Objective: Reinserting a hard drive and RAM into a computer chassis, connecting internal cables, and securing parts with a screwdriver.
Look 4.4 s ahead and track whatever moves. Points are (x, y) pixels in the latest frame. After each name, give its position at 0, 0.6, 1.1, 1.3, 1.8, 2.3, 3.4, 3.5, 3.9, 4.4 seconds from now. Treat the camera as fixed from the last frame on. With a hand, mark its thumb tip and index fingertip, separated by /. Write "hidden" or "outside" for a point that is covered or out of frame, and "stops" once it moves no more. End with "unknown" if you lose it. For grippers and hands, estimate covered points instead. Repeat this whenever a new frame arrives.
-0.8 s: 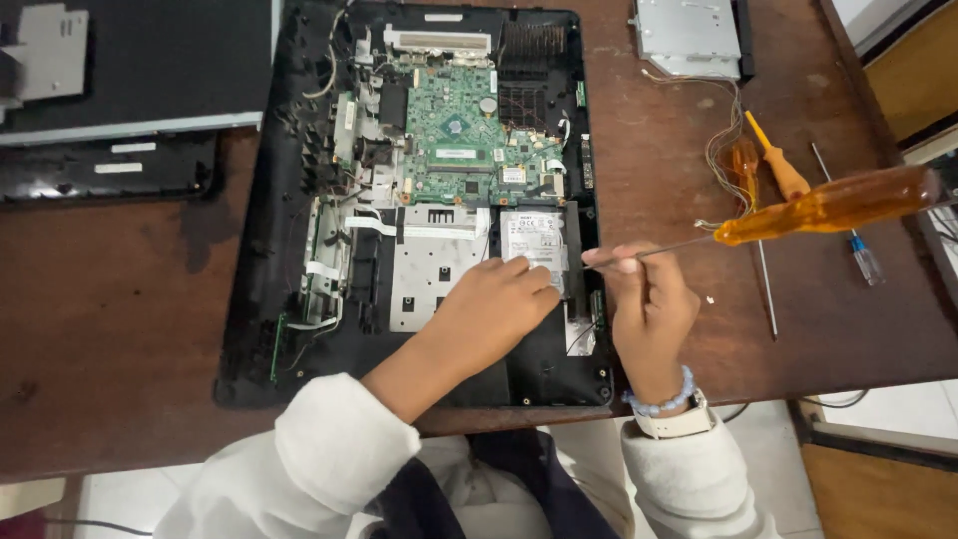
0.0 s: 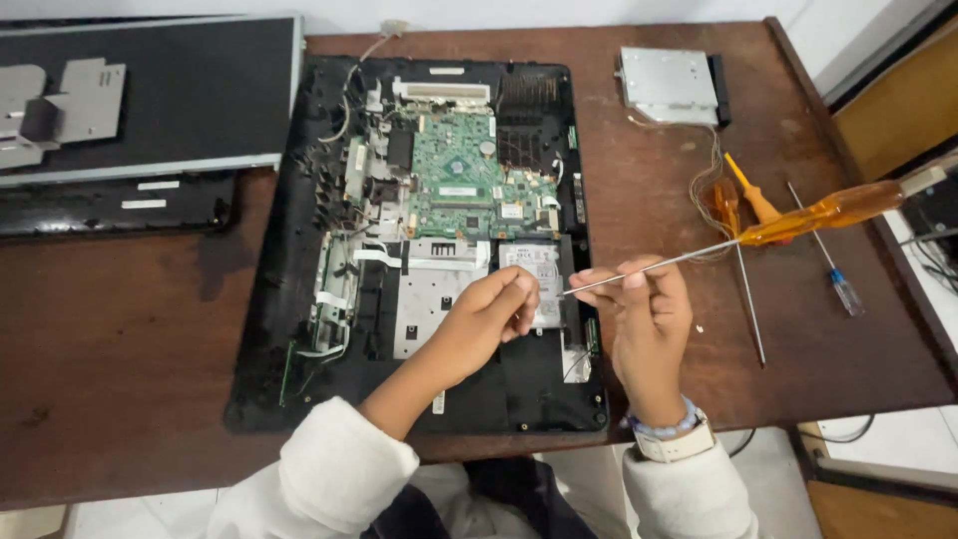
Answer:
long screwdriver with translucent orange handle: (751, 238) (736, 230) (736, 272) (734, 276) (778, 293) (676, 237) (685, 242) (695, 248) (699, 249) (699, 256)
left hand: (526, 279)/(531, 307) (511, 267)/(522, 284) (514, 271)/(524, 296) (516, 273)/(525, 298) (536, 292)/(543, 312) (546, 318)/(548, 323) (538, 325)/(530, 329) (538, 324)/(530, 328) (540, 326)/(531, 326) (553, 334)/(542, 337)
right hand: (640, 271)/(625, 270) (623, 261)/(612, 259) (616, 277)/(604, 276) (613, 280)/(601, 279) (622, 303)/(622, 297) (577, 300)/(575, 293) (574, 299)/(571, 291) (577, 298)/(574, 289) (577, 300)/(574, 291) (575, 309)/(576, 299)

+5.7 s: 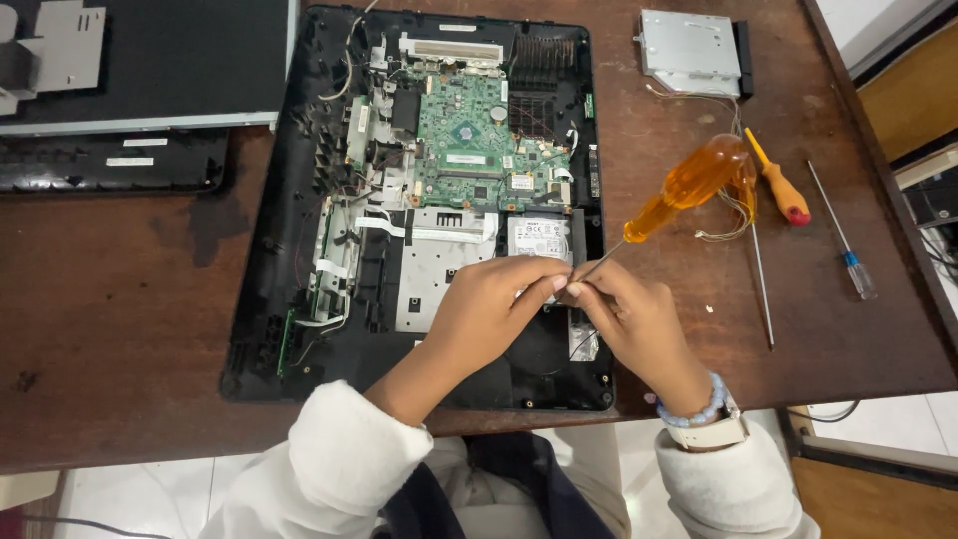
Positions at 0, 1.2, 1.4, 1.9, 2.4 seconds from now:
long screwdriver with translucent orange handle: (648, 219) (638, 219) (619, 231) (594, 222) (561, 234)
left hand: (559, 277)/(574, 267) (576, 281)/(580, 254) (590, 274)/(591, 259) (583, 259)/(570, 266) (562, 271)/(555, 250)
right hand: (570, 285)/(568, 288) (567, 285)/(573, 284) (573, 282)/(581, 284) (559, 284)/(571, 283) (575, 274)/(572, 263)

